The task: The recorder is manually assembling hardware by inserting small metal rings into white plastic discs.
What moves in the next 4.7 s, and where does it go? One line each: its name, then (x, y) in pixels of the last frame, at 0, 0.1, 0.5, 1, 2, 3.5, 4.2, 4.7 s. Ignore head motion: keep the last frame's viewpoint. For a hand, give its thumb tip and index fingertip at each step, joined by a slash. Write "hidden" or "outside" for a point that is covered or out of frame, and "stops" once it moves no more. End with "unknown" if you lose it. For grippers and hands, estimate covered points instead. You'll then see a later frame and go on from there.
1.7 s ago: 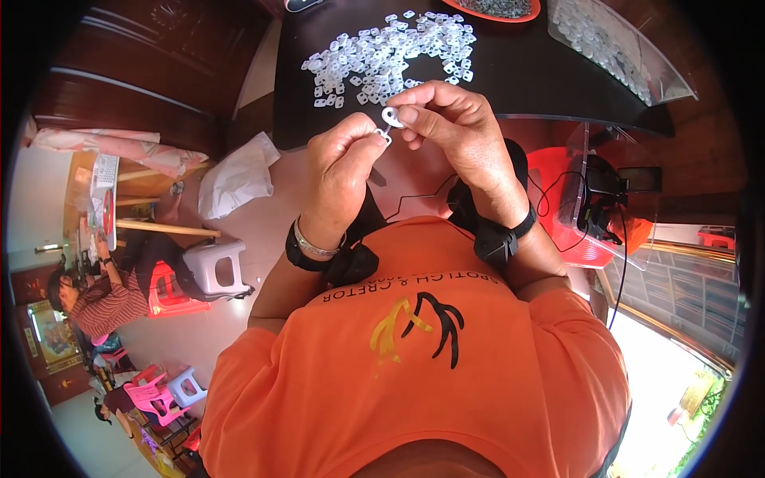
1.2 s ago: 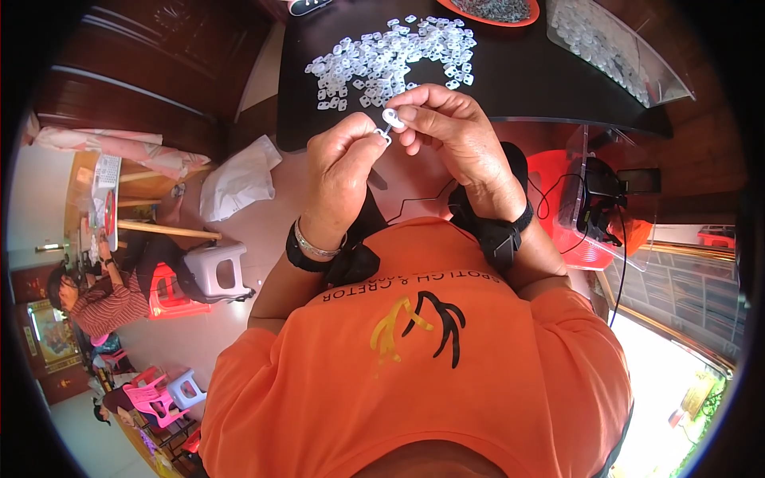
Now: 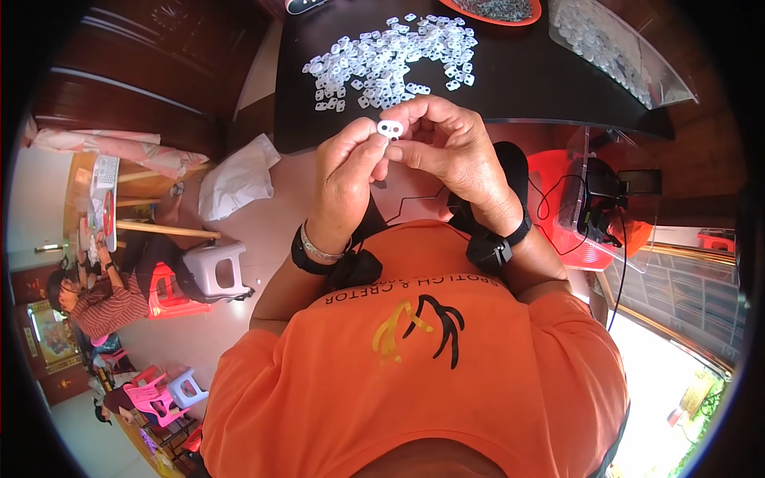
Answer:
white two-hole plastic shell: (390, 129) (392, 131) (392, 139) (388, 147) (441, 13) hidden hidden hidden
white plastic buckle insert: hidden hidden hidden hidden hidden hidden (410, 63) (377, 124)
left hand: (380, 135)/(393, 145) (379, 135)/(395, 144) (381, 129)/(393, 145) (370, 137)/(372, 164) (343, 133)/(358, 157) unknown
right hand: (395, 147)/(389, 121) (395, 148)/(389, 125) (383, 161)/(381, 129) (375, 169)/(382, 139) (441, 21)/outside (428, 83)/(432, 77) (422, 71)/(419, 62) (389, 124)/(387, 115)

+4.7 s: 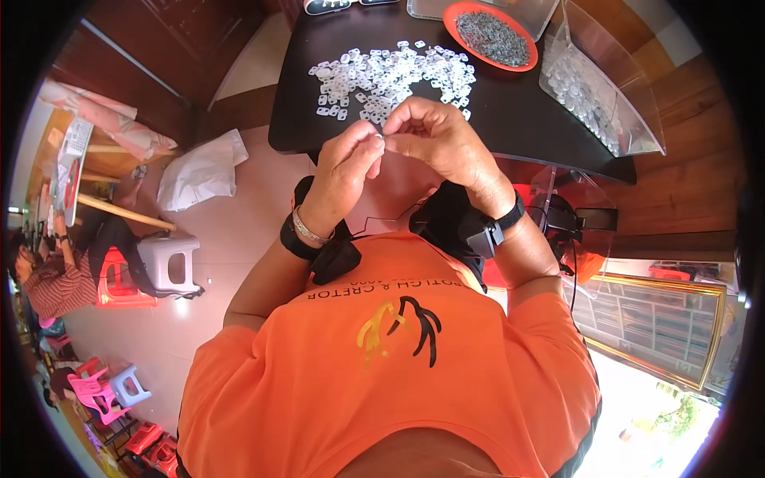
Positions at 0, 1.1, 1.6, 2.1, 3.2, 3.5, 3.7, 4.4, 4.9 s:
white plastic buckle insert: (379, 139) (331, 140) (327, 143) (331, 141) (340, 141) (343, 142) (342, 142) (346, 143) (349, 140)
left hand: (377, 139)/(378, 156) (324, 138)/(331, 152) (320, 142)/(328, 155) (325, 142)/(330, 154) (333, 139)/(337, 155) (336, 139)/(340, 156) (335, 141)/(339, 155) (339, 141)/(343, 156) (341, 138)/(344, 155)
right hand: (390, 141)/(389, 132) (434, 52)/(434, 46) (408, 65)/(408, 61) (416, 63)/(414, 57) (489, 36)/(491, 36) (485, 32)/(497, 34) (486, 32)/(498, 33) (491, 26)/(498, 34) (483, 45)/(482, 39)

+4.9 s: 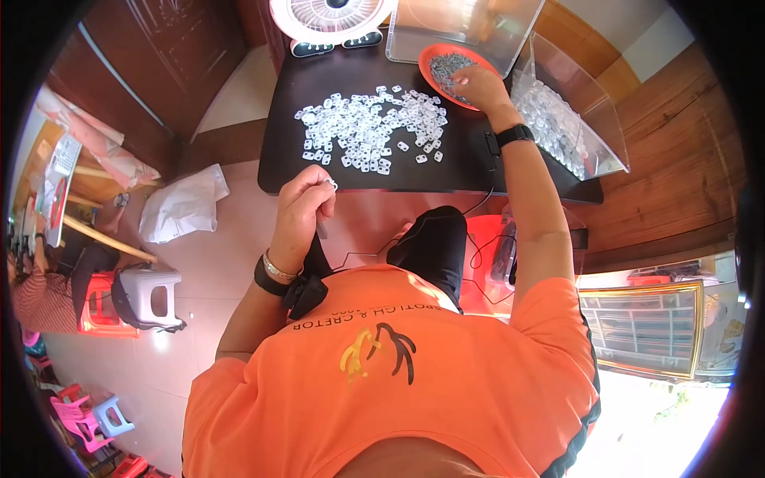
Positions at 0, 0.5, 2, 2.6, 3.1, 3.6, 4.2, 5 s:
white plastic buckle insert: (332, 184) hidden (354, 171) (350, 183) (346, 189) (309, 194) (284, 195) (345, 185)
small metal spring: hidden hidden (358, 166) (353, 179) (349, 185) (312, 187) (286, 187) hidden
white two-hole plastic shell: hidden hidden hidden hidden hidden hidden (316, 111) (345, 174)
right hand: (454, 85)/(454, 79) (452, 75)/(451, 75) (369, 158)/(363, 162) (362, 172)/(357, 176) (354, 182)/(352, 183) (335, 138)/(332, 132) (319, 111)/(321, 103) (352, 180)/(346, 172)

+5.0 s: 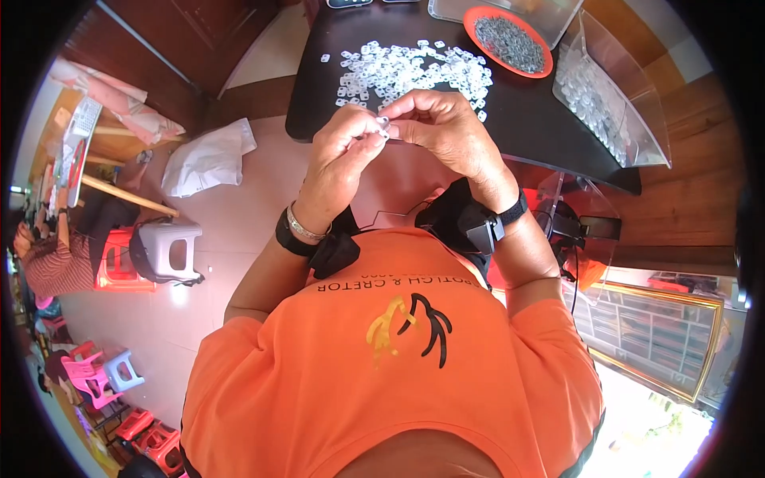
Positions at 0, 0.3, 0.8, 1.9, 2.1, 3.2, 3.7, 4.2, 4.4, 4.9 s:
white plastic buckle insert: (382, 133) (392, 153) (373, 142) (373, 139) (373, 139) (382, 156) (392, 143) (392, 143) (388, 147) (398, 155)
small metal spring: hidden hidden hidden (374, 129) (375, 129) (380, 147) (391, 134) (389, 134) (389, 138) (397, 149)
white two-hole plastic shell: (382, 122) (391, 141) (382, 144) (391, 137) (385, 141) (381, 181) (388, 166) (399, 161) (411, 154) (404, 150)
left hand: (377, 135)/(377, 140) (386, 158)/(382, 157) (365, 144)/(378, 150) (363, 136)/(376, 147) (364, 136)/(378, 146) (371, 154)/(383, 154) (386, 142)/(394, 149) (384, 144)/(393, 149) (377, 146)/(387, 150) (390, 153)/(399, 164)
right hand: (390, 128)/(384, 120) (403, 142)/(395, 136) (442, 94)/(441, 86) (398, 144)/(394, 131) (397, 153)/(394, 140) (400, 146)/(404, 143) (392, 175)/(403, 165) (409, 163)/(408, 162) (427, 148)/(414, 153) (419, 150)/(408, 157)

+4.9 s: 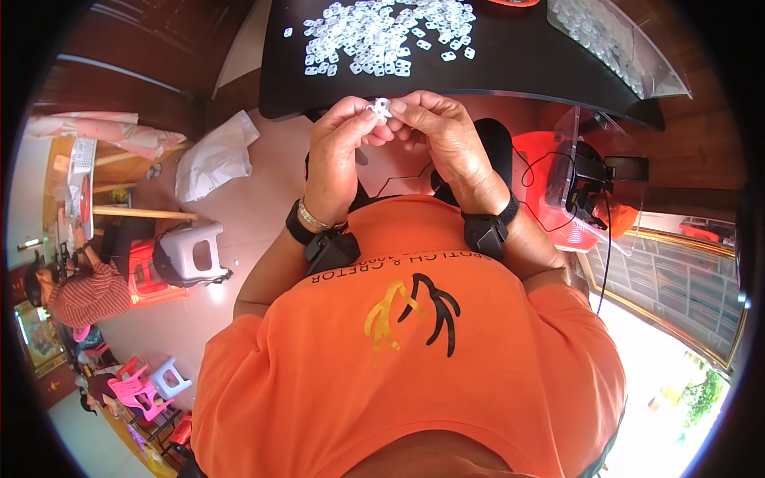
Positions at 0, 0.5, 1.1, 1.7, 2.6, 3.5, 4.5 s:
white two-hole plastic shell: (384, 105) (389, 105) (385, 112) (385, 111) (387, 126) (385, 133) hidden
left hand: (367, 112)/(382, 122) (377, 123)/(376, 140) (376, 124)/(379, 136) (378, 123)/(382, 133) (374, 116)/(390, 127) (371, 126)/(376, 144) (356, 123)/(373, 139)
right hand: (400, 102)/(391, 112) (402, 102)/(396, 114) (397, 111)/(393, 119) (390, 121)/(388, 107) (376, 144)/(379, 114) (381, 141)/(381, 127) (446, 8)/(443, 4)

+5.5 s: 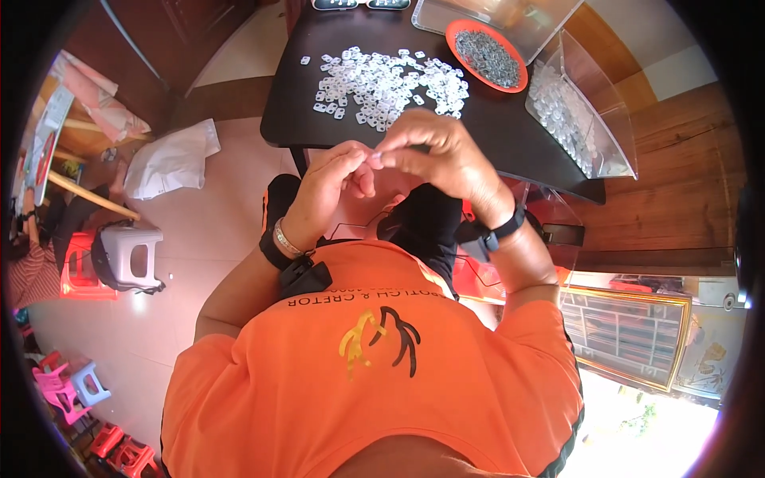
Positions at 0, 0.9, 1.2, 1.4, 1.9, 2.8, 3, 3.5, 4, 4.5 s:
white plastic buckle insert: (374, 159) (374, 163) (361, 160) (353, 157) (357, 158) (354, 160) (354, 159) (354, 158) (357, 151) (367, 151)
small metal spring: hidden hidden hidden hidden hidden hidden hidden hidden (484, 41) (374, 140)
left hand: (357, 153)/(373, 170) (371, 163)/(373, 173) (359, 161)/(360, 175) (352, 158)/(352, 174) stops
right hand: (389, 158)/(387, 150) (431, 107)/(433, 93) (490, 62)/(490, 62) (487, 61)/(489, 59) (487, 54)/(491, 53) (475, 61)/(475, 60) (477, 56)/(476, 55) (493, 50)/(489, 46) (493, 42)/(489, 40) (384, 127)/(380, 138)

